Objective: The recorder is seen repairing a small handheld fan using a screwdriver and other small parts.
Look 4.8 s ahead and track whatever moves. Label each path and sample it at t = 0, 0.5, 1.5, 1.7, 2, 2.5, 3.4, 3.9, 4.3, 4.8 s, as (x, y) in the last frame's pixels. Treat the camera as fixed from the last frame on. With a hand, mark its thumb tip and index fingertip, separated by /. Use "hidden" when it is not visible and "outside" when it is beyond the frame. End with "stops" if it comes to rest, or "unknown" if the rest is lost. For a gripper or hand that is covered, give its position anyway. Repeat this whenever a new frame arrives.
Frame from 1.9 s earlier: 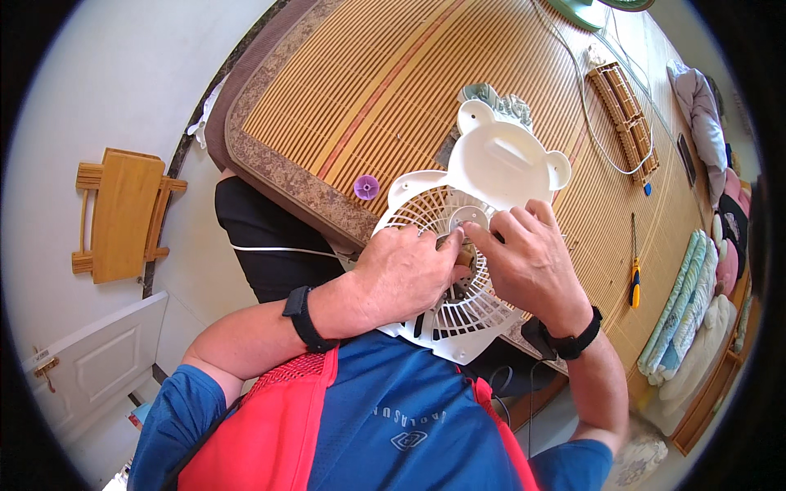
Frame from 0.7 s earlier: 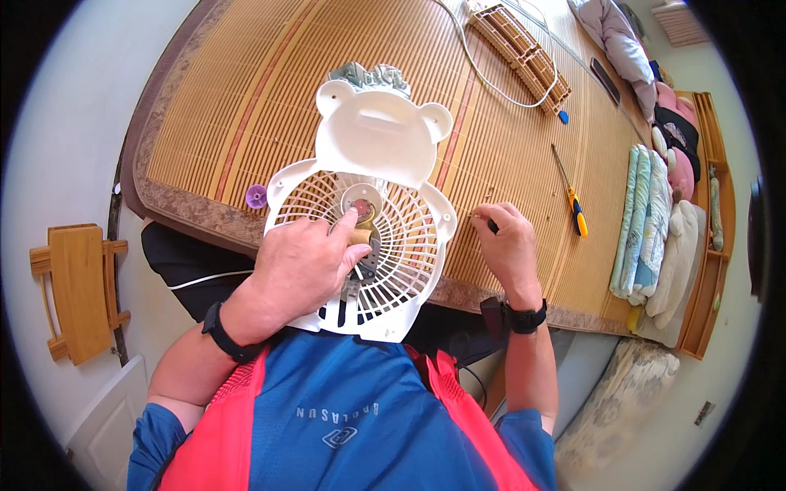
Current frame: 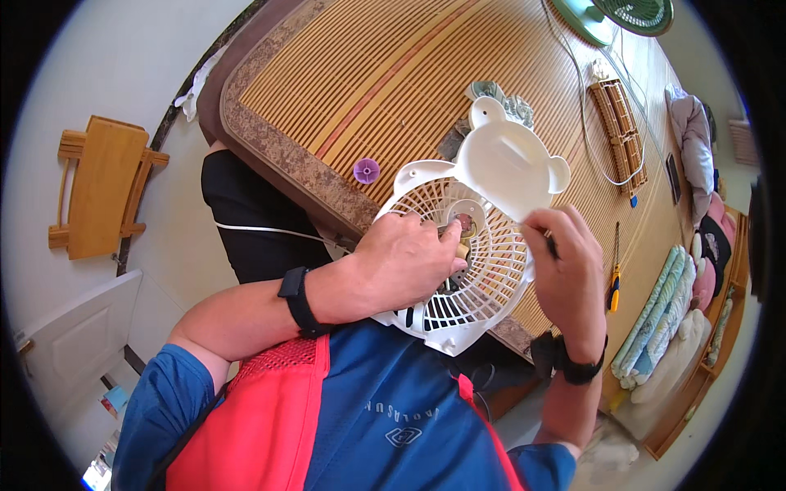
small black screwdriver: (551, 244) (486, 214) (488, 217) (490, 216) (494, 211) (490, 214) (493, 210) (531, 195) (583, 213) (489, 240)
left hand: (458, 265)/(450, 226) (461, 266)/(450, 235) (453, 271)/(452, 246) (452, 270)/(452, 246) (453, 269)/(453, 245) (453, 271)/(451, 251) (453, 268)/(454, 244) (457, 266)/(462, 229) stops
right hand: (533, 226)/(538, 222) (473, 214)/(477, 216) (470, 215)/(472, 214) (471, 215)/(476, 214) (471, 214)/(477, 217) (470, 212)/(477, 214) (469, 213)/(474, 214) (500, 193)/(502, 191) (577, 212)/(579, 190) (485, 248)/(495, 232)

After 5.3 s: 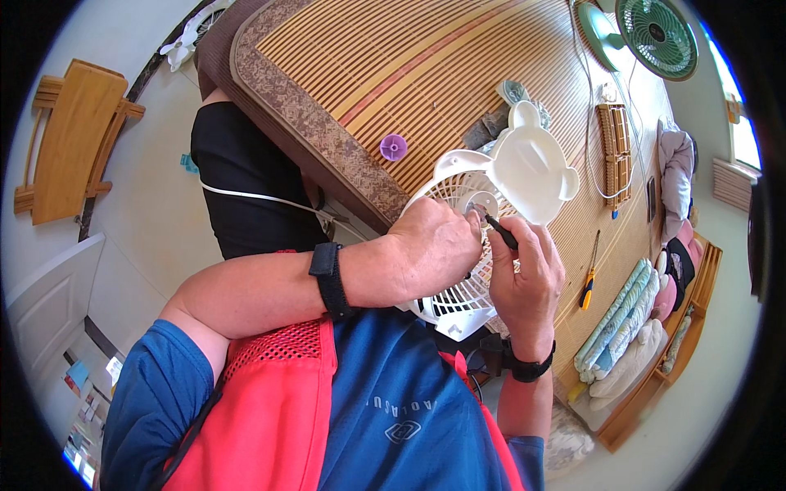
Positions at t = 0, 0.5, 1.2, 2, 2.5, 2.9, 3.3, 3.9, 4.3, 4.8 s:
small black screwdriver: (499, 228) (496, 227) (508, 212) (512, 201) (512, 204) (509, 219) (501, 215) (498, 212) (495, 214) (501, 212)
right hand: (492, 236)/(505, 224) (489, 234)/(501, 221) (506, 208)/(516, 206) (511, 192)/(532, 187) (510, 194)/(531, 194) (495, 207)/(513, 211) (494, 218)/(506, 213) (497, 210)/(516, 212) (490, 217)/(503, 217) (492, 215)/(515, 219)

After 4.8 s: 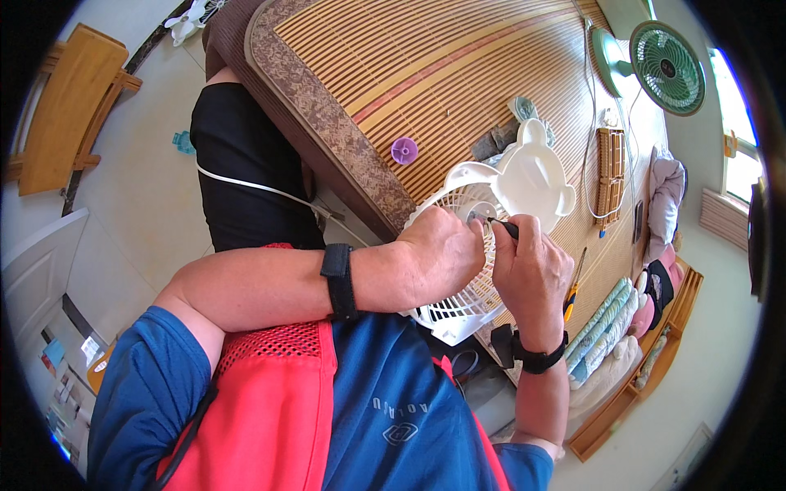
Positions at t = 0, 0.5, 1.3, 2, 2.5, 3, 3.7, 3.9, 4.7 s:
white bear-shaped fan housing with motor: (484, 227) (483, 228) (482, 226) (483, 226) (480, 225) (478, 229) (471, 222) (465, 219) (465, 217)
small black screwdriver: (501, 225) (498, 223) (501, 223) (502, 220) (523, 219) (572, 301) (537, 286) (533, 285) (498, 261)
left hand: (459, 256)/(461, 233) (458, 258)/(463, 235) (459, 256)/(464, 232) (460, 255)/(467, 229) (464, 257)/(462, 228) (459, 261)/(462, 224) (460, 236)/(461, 223) (455, 224)/(456, 214) (458, 214)/(467, 203)
right hand: (492, 226)/(513, 232) (489, 225)/(514, 237) (492, 228)/(514, 234) (497, 217)/(516, 229) (530, 219)/(540, 232) (585, 310)/(579, 302) (546, 289)/(542, 286) (543, 288)/(539, 285) (490, 272)/(514, 261)

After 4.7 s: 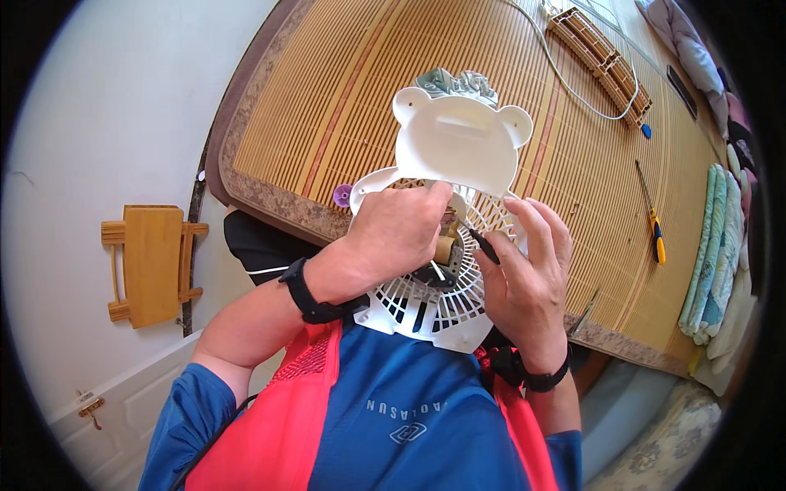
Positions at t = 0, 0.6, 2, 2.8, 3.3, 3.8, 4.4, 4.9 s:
small black screwdriver: (481, 243) (478, 246) (584, 262) (547, 248) (539, 246) (538, 247) (536, 247) hidden
right hand: (487, 258)/(494, 235) (485, 262)/(491, 239) (594, 265)/(594, 256) (523, 223)/(527, 214) (516, 224)/(518, 229) (517, 225)/(518, 230) (515, 225)/(517, 232) (505, 238)/(538, 194)

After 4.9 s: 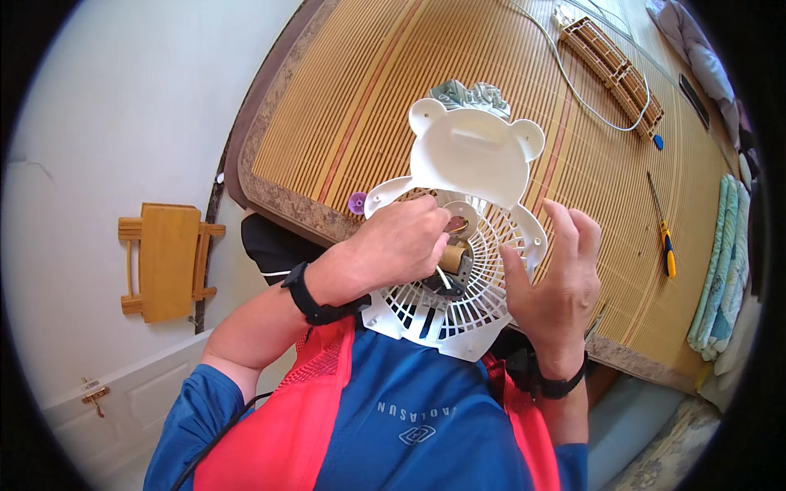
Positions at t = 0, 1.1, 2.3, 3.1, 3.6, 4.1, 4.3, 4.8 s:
small black screwdriver: hidden (549, 225) (496, 247) (488, 244) stops
right hand: (514, 249)/(547, 206) (531, 223)/(524, 192) (491, 259)/(497, 234) (485, 253)/(491, 236) stops

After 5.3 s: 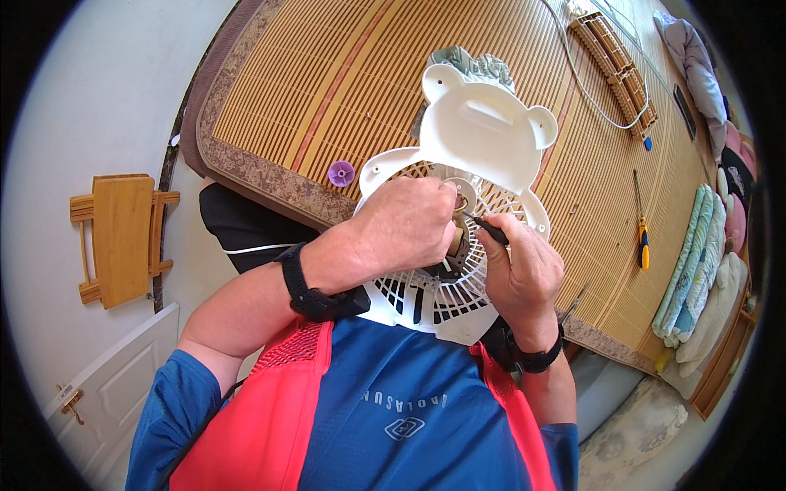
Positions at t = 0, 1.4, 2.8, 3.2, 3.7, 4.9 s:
small black screwdriver: (489, 228) (489, 222) (490, 226) (490, 225) (490, 225) (588, 248)
left hand: (436, 220)/(443, 201) (438, 221)/(440, 201) (438, 221)/(439, 195) (438, 223)/(442, 193) (437, 223)/(441, 200) (416, 226)/(431, 204)
right hand: (482, 232)/(494, 219) (482, 225)/(495, 211) (482, 232)/(494, 217) (483, 229)/(496, 215) (483, 228)/(497, 214) (584, 253)/(601, 242)

